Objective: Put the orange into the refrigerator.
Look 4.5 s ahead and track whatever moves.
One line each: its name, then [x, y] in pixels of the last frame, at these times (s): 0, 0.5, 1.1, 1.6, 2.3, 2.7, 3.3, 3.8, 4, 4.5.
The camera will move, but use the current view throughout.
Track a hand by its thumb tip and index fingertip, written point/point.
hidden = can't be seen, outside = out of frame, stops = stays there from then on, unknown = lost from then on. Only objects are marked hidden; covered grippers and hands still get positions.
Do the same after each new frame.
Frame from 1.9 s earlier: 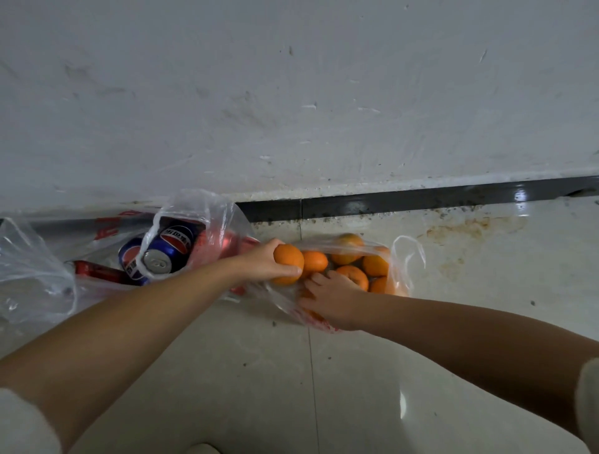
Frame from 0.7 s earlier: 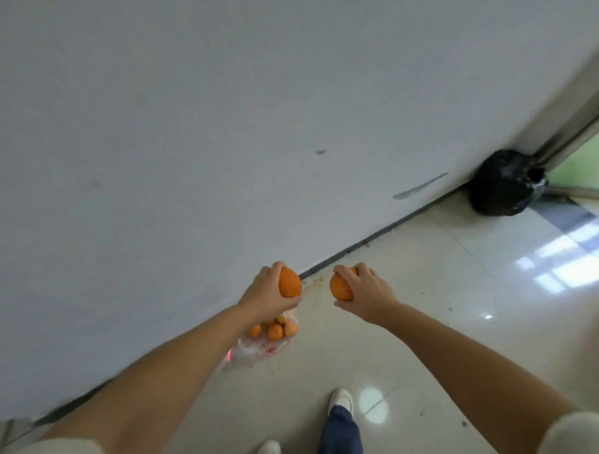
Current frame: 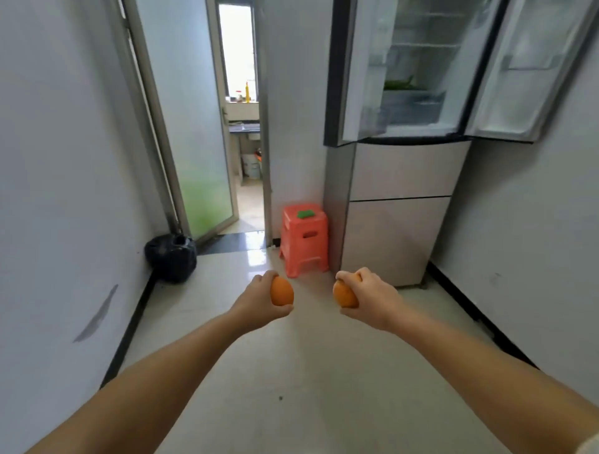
orange: [282, 291] [457, 218] [459, 142] [425, 108] [399, 95] [412, 92] [424, 98] [427, 80] [415, 98] [411, 117]
orange: [345, 292] [525, 236] [496, 150] [457, 108] [430, 90] [442, 88] [457, 94] [445, 78] [430, 98] [419, 117]
clear plastic fridge drawer: [412, 109] [412, 109] [412, 109] [412, 109] [402, 108] [411, 108] [416, 115] [408, 125] stops
left hand: [294, 305]/[279, 274] [474, 230]/[451, 210] [469, 144]/[458, 137] [432, 100]/[421, 105] [400, 86]/[400, 92] [412, 84]/[413, 89] [427, 87]/[423, 94] [438, 80]/[431, 77] [424, 101]/[418, 96] [415, 118]/[415, 113]
right hand: [339, 311]/[336, 273] [515, 247]/[516, 218] [488, 158]/[493, 139] [451, 114]/[457, 104] [430, 84]/[427, 89] [444, 81]/[439, 87] [460, 87]/[453, 94] [441, 81]/[440, 78] [427, 104]/[425, 100] [420, 120]/[415, 117]

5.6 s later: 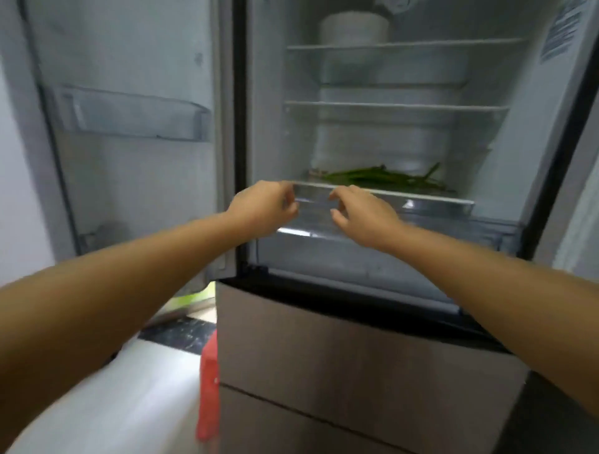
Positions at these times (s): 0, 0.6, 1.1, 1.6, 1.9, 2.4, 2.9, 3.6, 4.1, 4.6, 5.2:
right hand: [331, 209]/[331, 194] outside unknown

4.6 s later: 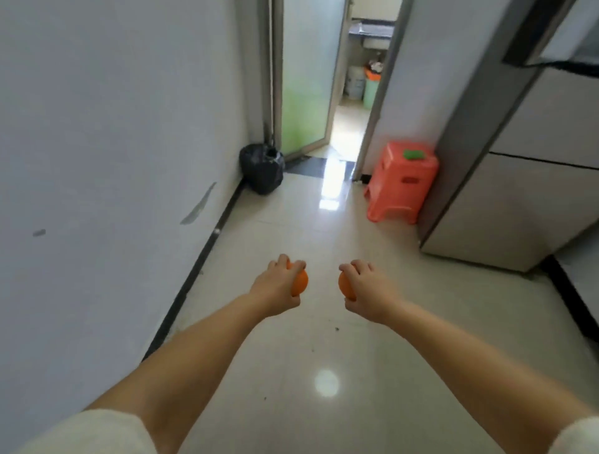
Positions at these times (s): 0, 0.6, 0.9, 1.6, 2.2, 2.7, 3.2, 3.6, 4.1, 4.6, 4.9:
orange: [299, 280] outside outside outside outside outside outside hidden hidden hidden hidden
orange: [347, 284] outside outside outside outside outside outside hidden hidden hidden hidden
left hand: [298, 298]/[302, 264] outside outside outside outside outside outside outside outside [565, 327]/[567, 331] [438, 344]/[437, 348]
right hand: [345, 298]/[339, 264] outside outside outside outside outside outside outside outside [548, 283]/[523, 284] [420, 315]/[403, 317]

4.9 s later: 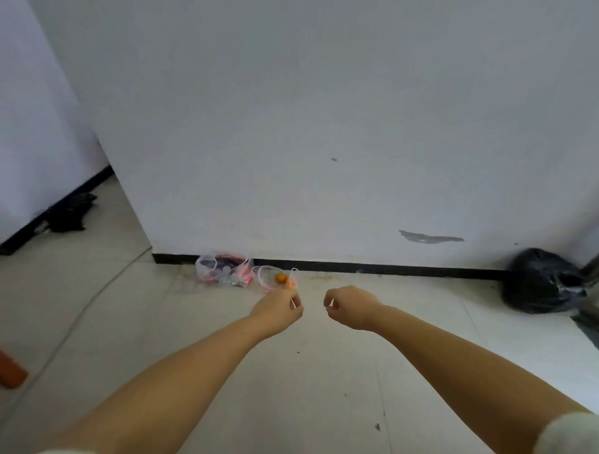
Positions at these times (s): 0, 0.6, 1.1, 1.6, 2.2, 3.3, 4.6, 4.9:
orange: [281, 278] [281, 278] [281, 278] [280, 276] [278, 274] [361, 256] hidden hidden
orange: hidden [287, 277] [287, 277] [288, 276] [288, 274] [375, 273] hidden hidden
left hand: [302, 306]/[300, 309] [245, 224]/[243, 226] [264, 235]/[262, 236] [281, 273]/[283, 272] [278, 276]/[281, 272] [353, 263]/[379, 256] unknown
right hand: [327, 305]/[325, 302] [278, 224]/[280, 230] [282, 238]/[282, 242] [279, 280]/[281, 275] [286, 275]/[289, 269] [364, 270]/[389, 269] unknown

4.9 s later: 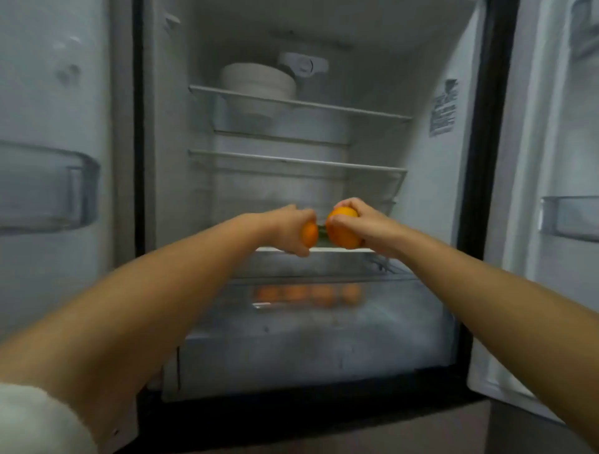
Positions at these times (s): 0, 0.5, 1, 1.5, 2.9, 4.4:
orange: [308, 234] [279, 284] [285, 309] [287, 294] hidden hidden
orange: [344, 227] [311, 280] [307, 297] [316, 297] hidden hidden
left hand: [307, 254]/[310, 226] [281, 299]/[290, 286] [282, 322]/[295, 294] [304, 262]/[294, 257] unknown
right hand: [326, 219]/[332, 211] [306, 297]/[295, 280] [301, 318]/[296, 295] [296, 250]/[296, 246] unknown

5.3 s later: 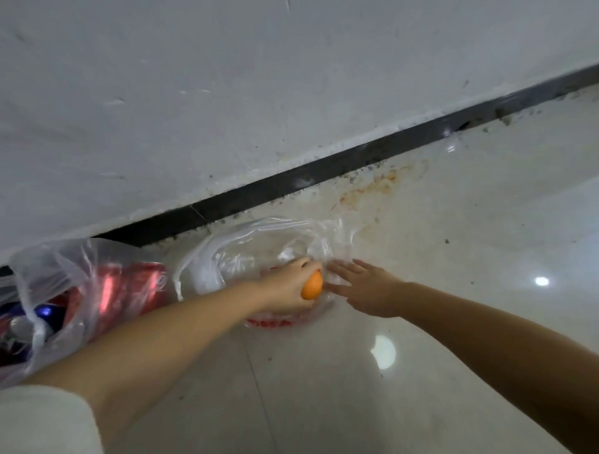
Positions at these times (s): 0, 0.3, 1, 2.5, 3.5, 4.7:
orange: [312, 285] [293, 270] hidden hidden hidden hidden
left hand: [319, 300]/[324, 273] [310, 288]/[301, 249] unknown
right hand: [349, 295]/[321, 276] [342, 274]/[316, 251] unknown

